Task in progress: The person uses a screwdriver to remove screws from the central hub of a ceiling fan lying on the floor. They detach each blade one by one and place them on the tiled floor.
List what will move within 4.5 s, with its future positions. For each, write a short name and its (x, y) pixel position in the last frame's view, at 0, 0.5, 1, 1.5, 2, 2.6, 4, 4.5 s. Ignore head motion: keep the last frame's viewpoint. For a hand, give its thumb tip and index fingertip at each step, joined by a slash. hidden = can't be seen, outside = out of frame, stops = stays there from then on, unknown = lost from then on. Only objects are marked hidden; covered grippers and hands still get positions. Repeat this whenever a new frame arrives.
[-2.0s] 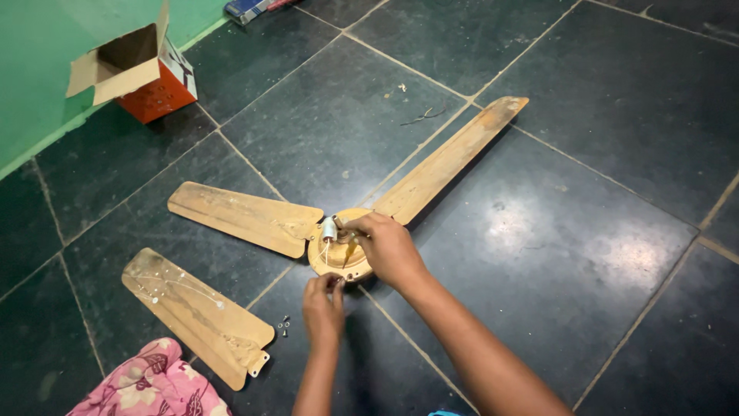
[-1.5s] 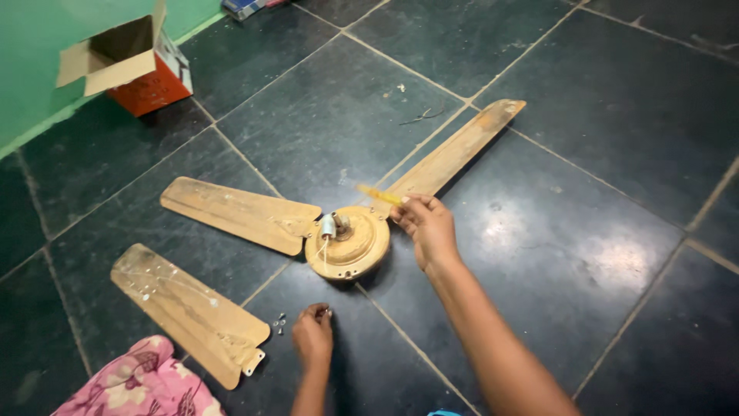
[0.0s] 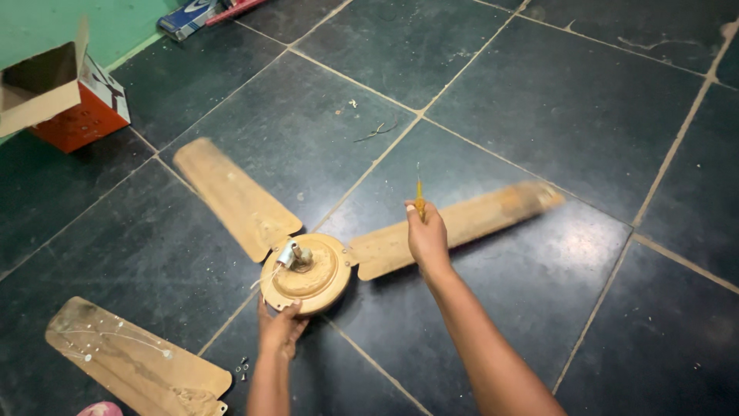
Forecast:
yellow screwdriver: (420, 199) (381, 232) (354, 277) (351, 283) (345, 288) hidden (333, 288) (334, 280)
tan fan blade: (458, 228) (451, 350) (429, 359) stops
left hand: (300, 302)/(268, 287) (261, 285)/(244, 273) (339, 301)/(309, 269) (330, 310)/(315, 272) (331, 313)/(315, 276) (327, 302)/(317, 277) (343, 293)/(336, 276) (342, 283)/(341, 275)
right hand: (410, 206)/(407, 205) (385, 245)/(387, 236) (360, 281)/(361, 278) (355, 290)/(351, 281) (354, 292)/(349, 286) (340, 286)/(343, 285) (340, 284)/(349, 284) (343, 277)/(352, 271)

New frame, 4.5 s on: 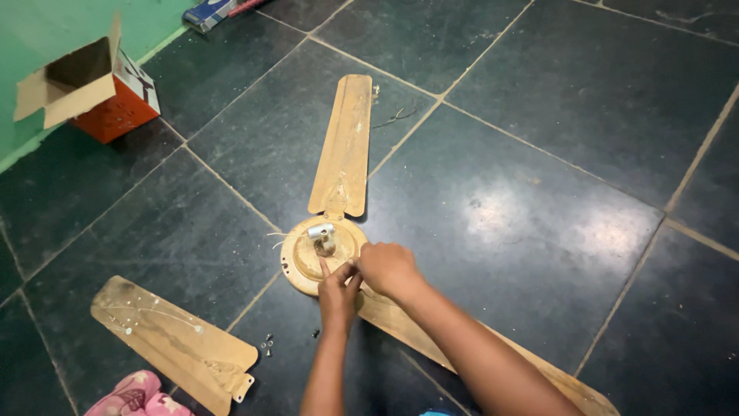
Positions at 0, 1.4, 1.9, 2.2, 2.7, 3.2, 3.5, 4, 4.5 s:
left hand: (363, 270)/(362, 263) (352, 278)/(347, 256) (352, 273)/(342, 258) (356, 284)/(348, 265) (359, 272)/(356, 266) (363, 274)/(351, 257) (354, 274)/(348, 260) (359, 272)/(350, 250) (360, 273)/(344, 248)
right hand: (363, 265)/(372, 260) (351, 280)/(340, 281) (345, 263)/(347, 257) (365, 257)/(357, 255) (350, 263)/(342, 256) (361, 265)/(351, 264) (354, 270)/(343, 252) (362, 262)/(344, 259) (352, 265)/(344, 257)

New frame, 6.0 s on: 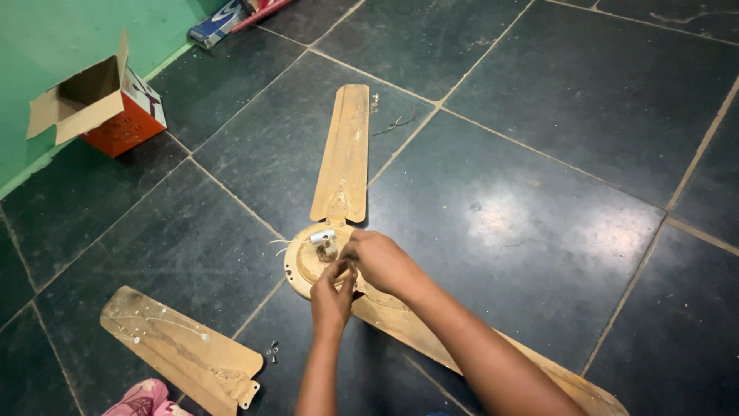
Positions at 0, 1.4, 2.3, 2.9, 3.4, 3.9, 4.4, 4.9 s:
yellow screwdriver: (350, 263) (365, 251) (387, 244) (390, 256) (396, 250) (388, 255) (381, 256) (381, 256)
small dark screw: hidden (351, 274) (313, 322) (308, 316) (309, 311) stops
left hand: (354, 273)/(345, 259) (352, 283)/(348, 282) (316, 321)/(310, 322) (316, 314)/(308, 312) (312, 318)/(301, 307) (384, 308)/(369, 284) (400, 322)/(369, 282) (402, 322)/(369, 281)
right hand: (356, 262)/(346, 257) (373, 241)/(367, 236) (400, 233)/(402, 224) (403, 242)/(406, 233) (410, 237)/(413, 227) (399, 247)/(399, 237) (390, 247)/(393, 238) (390, 250)/(392, 240)

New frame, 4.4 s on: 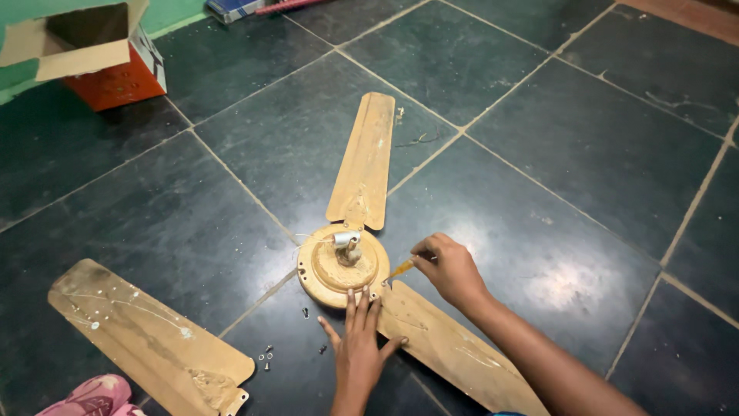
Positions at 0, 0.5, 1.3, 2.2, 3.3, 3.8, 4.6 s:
left hand: (406, 340)/(378, 294) (407, 340)/(377, 293) (408, 341)/(377, 296) (401, 333)/(374, 290) (383, 278)/(375, 242) (378, 275)/(374, 246) (385, 274)/(381, 256)
right hand: (414, 261)/(417, 252) (413, 264)/(416, 254) (420, 267)/(422, 260) (411, 269)/(414, 260) (386, 272)/(380, 269) (375, 276)/(380, 275) (393, 256)/(398, 251)

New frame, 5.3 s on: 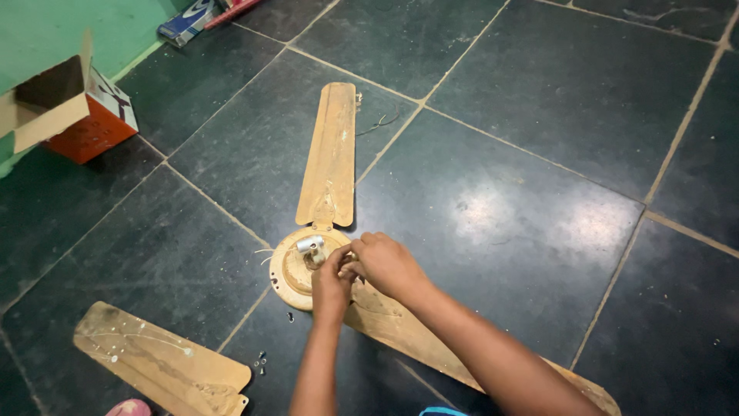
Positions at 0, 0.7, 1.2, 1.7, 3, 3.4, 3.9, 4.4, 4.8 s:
right hand: (353, 269)/(361, 256) (361, 269)/(344, 262) (360, 258)/(352, 247) (357, 268)/(348, 258) (361, 259)/(351, 260) (358, 258)/(357, 252) (350, 262)/(354, 247) (356, 264)/(344, 260) (359, 260)/(354, 254)

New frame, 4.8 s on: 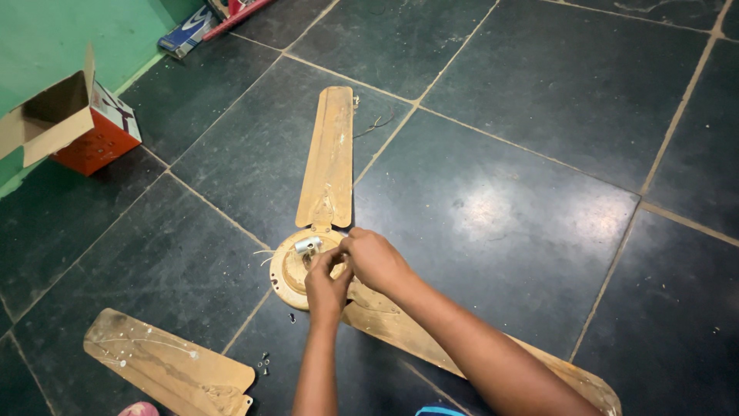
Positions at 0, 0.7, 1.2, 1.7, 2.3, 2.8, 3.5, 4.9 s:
yellow screwdriver: (345, 258) (345, 260) (341, 259) (301, 275) (297, 309) (249, 335) (231, 352) (302, 327)
tan fan blade: (450, 348) (450, 348) (450, 348) (450, 348) (450, 348) (450, 348) (450, 348) (435, 324)
small dark screw: hidden hidden hidden (356, 268) (363, 269) (338, 301) (319, 324) (312, 339)
left hand: (352, 264)/(342, 249) (349, 263)/(341, 250) (345, 263)/(337, 252) (315, 273)/(307, 266) (306, 308)/(302, 299) (258, 329)/(249, 324) (238, 347)/(229, 343) (305, 335)/(293, 320)
right hand: (352, 258)/(347, 253) (351, 261)/(341, 254) (343, 257)/(332, 255) (361, 270)/(350, 259) (369, 278)/(366, 273) (338, 310)/(337, 304) (314, 333)/(321, 327) (396, 351)/(389, 276)

